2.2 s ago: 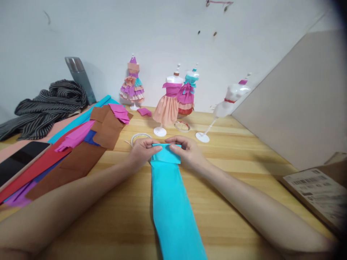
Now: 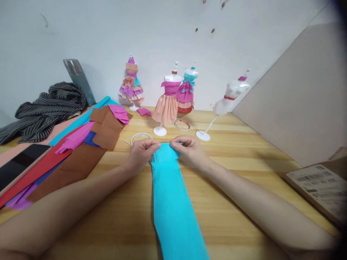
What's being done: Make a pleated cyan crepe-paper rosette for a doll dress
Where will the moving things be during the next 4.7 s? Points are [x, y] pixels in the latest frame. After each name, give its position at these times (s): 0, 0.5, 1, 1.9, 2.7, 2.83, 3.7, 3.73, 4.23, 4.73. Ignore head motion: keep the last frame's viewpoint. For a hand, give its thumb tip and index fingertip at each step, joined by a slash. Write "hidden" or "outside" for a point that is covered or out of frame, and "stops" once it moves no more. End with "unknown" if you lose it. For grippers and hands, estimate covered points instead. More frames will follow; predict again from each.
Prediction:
cyan crepe-paper strip: [171, 196] [171, 195] [172, 198] [169, 193] [158, 183] [159, 184] [158, 186] [157, 186] [137, 188] [140, 187]
blue-handled thread snips: hidden hidden hidden hidden [187, 146] [188, 141] [185, 133] [187, 133] [188, 134] [194, 132]
left hand: [161, 145]/[158, 151] [167, 151]/[162, 152] [166, 155]/[160, 158] [168, 155]/[164, 156] [160, 138]/[160, 136] [160, 139]/[161, 138] [173, 149]/[169, 155] [171, 144]/[169, 152] [169, 145]/[167, 149] [167, 152]/[166, 149]
right hand: [170, 144]/[170, 148] [169, 145]/[167, 150] [167, 149]/[169, 152] [173, 140]/[173, 145] [189, 149]/[190, 147] [189, 145]/[191, 142] [175, 140]/[184, 145] [176, 138]/[183, 144] [174, 139]/[182, 145] [184, 133]/[181, 141]

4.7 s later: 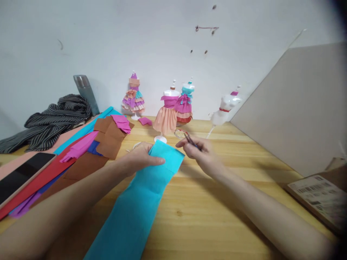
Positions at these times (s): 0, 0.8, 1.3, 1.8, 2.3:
blue-handled thread snips: [192, 143] [193, 149] [192, 151] [190, 151] [189, 151]
left hand: [167, 162]/[166, 159] [163, 150]/[164, 148] [165, 155]/[162, 153] [164, 158]/[162, 155] [163, 160]/[160, 159]
right hand: [182, 144]/[180, 151] [185, 139]/[183, 156] [183, 140]/[181, 159] stops

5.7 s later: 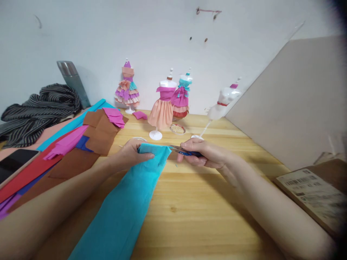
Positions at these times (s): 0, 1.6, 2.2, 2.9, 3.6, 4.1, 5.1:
left hand: [154, 156]/[144, 157] [155, 166]/[152, 158] [161, 153]/[145, 158] [161, 154]/[143, 158] [162, 158]/[146, 162] [161, 158]/[148, 164] [158, 157]/[143, 162]
right hand: [180, 146]/[179, 161] [177, 145]/[177, 160] [176, 147]/[177, 163] [174, 147]/[176, 164] [175, 149]/[176, 169] [175, 148]/[176, 168] [173, 152]/[179, 168]

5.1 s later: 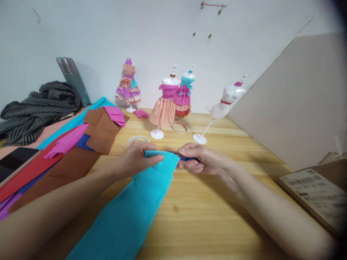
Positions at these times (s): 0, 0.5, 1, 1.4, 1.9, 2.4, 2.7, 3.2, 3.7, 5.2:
blue-handled thread snips: [185, 157] [185, 157] [185, 159] [186, 159] [185, 159] [185, 158] [185, 159] [183, 159] [183, 160] [176, 151]
left hand: [160, 157]/[145, 161] [160, 155]/[145, 161] [161, 157]/[146, 162] [162, 159]/[148, 164] [163, 159]/[152, 166] [163, 158]/[154, 166] [163, 159]/[151, 166] [160, 159]/[146, 163] [158, 158]/[145, 162] [162, 159]/[158, 160]
right hand: [176, 151]/[182, 167] [177, 151]/[183, 167] [178, 151]/[180, 169] [176, 151]/[180, 169] [175, 151]/[180, 169] [175, 149]/[180, 168] [175, 151]/[181, 168] [174, 152]/[181, 167] [174, 154]/[181, 168] [168, 159]/[180, 162]

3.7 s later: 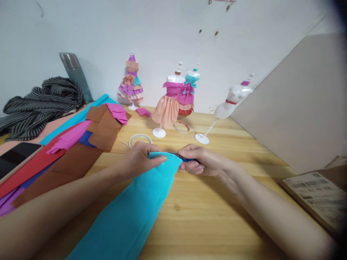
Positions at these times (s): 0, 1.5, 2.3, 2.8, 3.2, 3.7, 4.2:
cyan crepe-paper strip: [137, 203] [134, 200] [136, 199] [126, 210] [128, 207] [127, 204] [128, 200]
blue-handled thread snips: [186, 159] [179, 150] [182, 144] [182, 150] [184, 157] [188, 169] [183, 156]
left hand: [161, 157]/[147, 160] [164, 158]/[160, 159] [162, 155]/[150, 160] [162, 154]/[164, 151] [175, 180]/[166, 151] [174, 184]/[179, 167] [175, 171]/[166, 160]
right hand: [177, 153]/[184, 167] [171, 158]/[182, 161] [183, 144]/[183, 155] [177, 159]/[180, 168] [177, 169]/[184, 170] [182, 181]/[192, 181] [179, 164]/[186, 167]

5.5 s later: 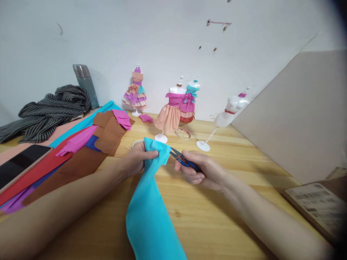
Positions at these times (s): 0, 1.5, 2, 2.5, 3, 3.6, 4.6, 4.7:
cyan crepe-paper strip: [145, 201] [142, 192] [142, 193] [143, 195] [145, 198] stops
left hand: [162, 153]/[160, 152] [159, 155]/[149, 152] [160, 157]/[149, 153] [162, 160]/[155, 154] [165, 161]/[154, 161] [166, 157]/[156, 161] [163, 157]/[148, 160] [163, 157]/[149, 160]

